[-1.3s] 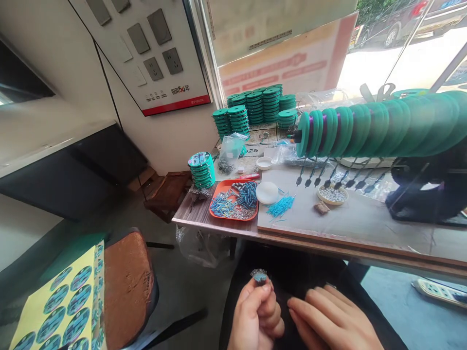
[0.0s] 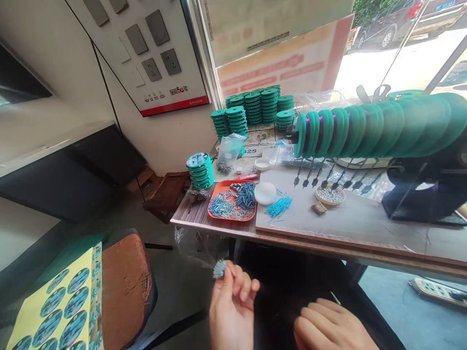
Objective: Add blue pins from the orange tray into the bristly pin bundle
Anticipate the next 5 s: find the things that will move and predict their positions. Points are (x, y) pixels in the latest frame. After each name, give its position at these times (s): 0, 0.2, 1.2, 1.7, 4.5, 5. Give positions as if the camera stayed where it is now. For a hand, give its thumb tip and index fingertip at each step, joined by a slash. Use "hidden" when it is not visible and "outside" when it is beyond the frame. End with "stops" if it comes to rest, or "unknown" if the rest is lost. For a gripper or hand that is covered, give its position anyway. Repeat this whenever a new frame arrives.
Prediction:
bristly blue pin bundle: (220, 269) (255, 274) (261, 279) (262, 279) hidden hidden
left hand: (241, 269)/(242, 280) (262, 273)/(262, 281) (273, 282)/(267, 294) (275, 285)/(268, 292) (221, 212)/(224, 215) (228, 206)/(228, 209)
right hand: (302, 316)/(315, 348) (306, 304)/(297, 307) stops

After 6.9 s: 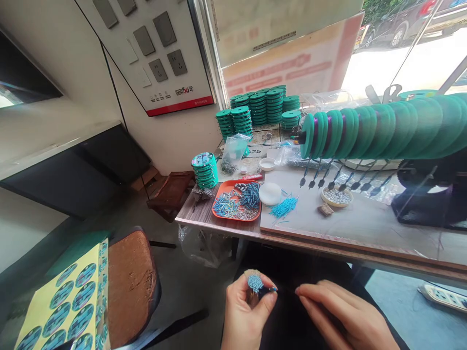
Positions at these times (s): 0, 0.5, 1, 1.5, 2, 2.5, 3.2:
bristly blue pin bundle: (255, 283) (251, 293) (253, 295) (255, 298) (259, 302) (260, 305) (264, 310)
small blue pin: (273, 290) (267, 297) (267, 296) (269, 298) (272, 298) (273, 300) (275, 300)
left hand: (275, 292)/(272, 290) (269, 297)/(269, 297) (268, 297)/(269, 296) (268, 297)/(269, 297) (266, 300)/(271, 299) (267, 299)/(272, 301) (267, 302)/(274, 303)
right hand: (307, 302)/(299, 298) (287, 305)/(283, 308) (292, 304)/(288, 309) (291, 303)/(288, 309) (290, 304)/(292, 316) (289, 303)/(292, 320) (288, 302)/(294, 321)

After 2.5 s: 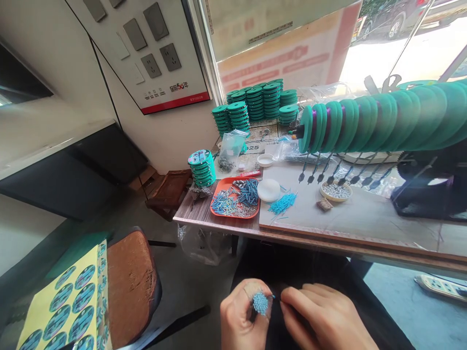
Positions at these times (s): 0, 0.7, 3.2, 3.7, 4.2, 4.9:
bristly blue pin bundle: (260, 303) (264, 308) hidden hidden hidden (294, 292)
small blue pin: (273, 297) (275, 298) hidden hidden hidden (313, 308)
right hand: (289, 300)/(292, 317) (288, 300)/(294, 318) (466, 163)/outside outside (451, 309)/(440, 306) (337, 302)/(345, 318)

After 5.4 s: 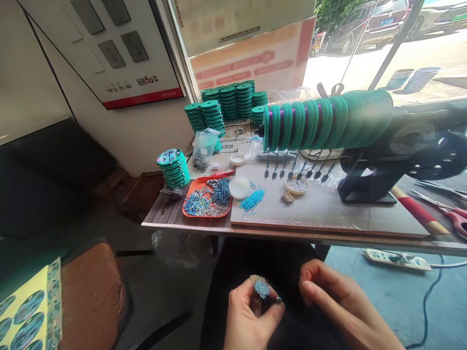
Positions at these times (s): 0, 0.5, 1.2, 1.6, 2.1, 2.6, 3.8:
bristly blue pin bundle: (261, 288) (262, 287) (254, 283) (248, 271) (249, 264) (251, 263) (252, 256)
small blue pin: (279, 300) (279, 299) (269, 295) (263, 281) (264, 275) (266, 275) (266, 267)
left hand: (282, 303)/(275, 301) (281, 302)/(275, 300) (277, 294)/(266, 299) (270, 278)/(259, 285) (271, 271)/(259, 279) (273, 273)/(260, 280) (274, 265)/(260, 271)
right hand: (304, 280)/(306, 294) (298, 288)/(293, 298) (268, 263)/(274, 285) (257, 251)/(266, 270) (259, 247)/(266, 264) stops

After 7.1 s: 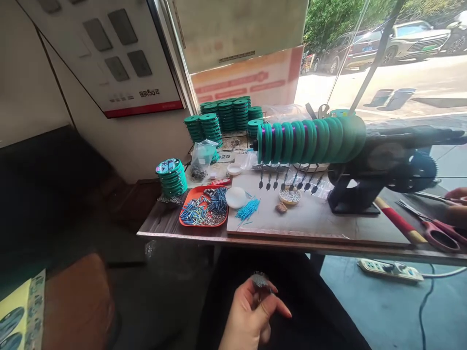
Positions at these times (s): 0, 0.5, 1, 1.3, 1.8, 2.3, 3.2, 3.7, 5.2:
bristly blue pin bundle: (260, 281) (262, 285) (236, 282) (229, 284) (211, 294) (218, 294) (222, 298) (232, 309) (233, 298)
small blue pin: hidden hidden (258, 296) (246, 298) (228, 307) (238, 309) (245, 310) (250, 310) hidden
left hand: (280, 293)/(273, 292) (282, 309)/(277, 303) (255, 296)/(250, 291) (241, 296)/(243, 291) (223, 304)/(226, 300) (233, 304)/(234, 304) (240, 306)/(241, 306) (252, 312)/(253, 313) (239, 298)/(244, 300)

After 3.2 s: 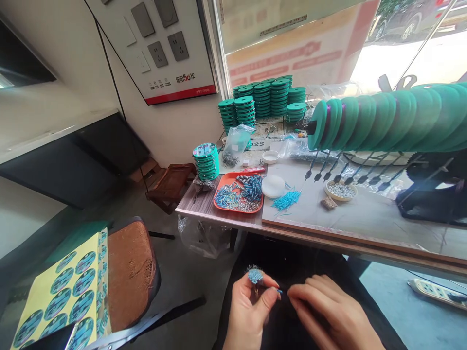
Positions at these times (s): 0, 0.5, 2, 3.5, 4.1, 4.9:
bristly blue pin bundle: (255, 275) (266, 287) (267, 277) hidden (271, 283) (274, 284)
left hand: (276, 287)/(274, 287) (288, 295)/(288, 296) (277, 279)/(277, 282) unknown
right hand: (297, 299)/(292, 300) (297, 297)/(290, 297) (304, 301)/(296, 300) (303, 287)/(298, 297) (299, 301)/(295, 311) (302, 288)/(301, 299)

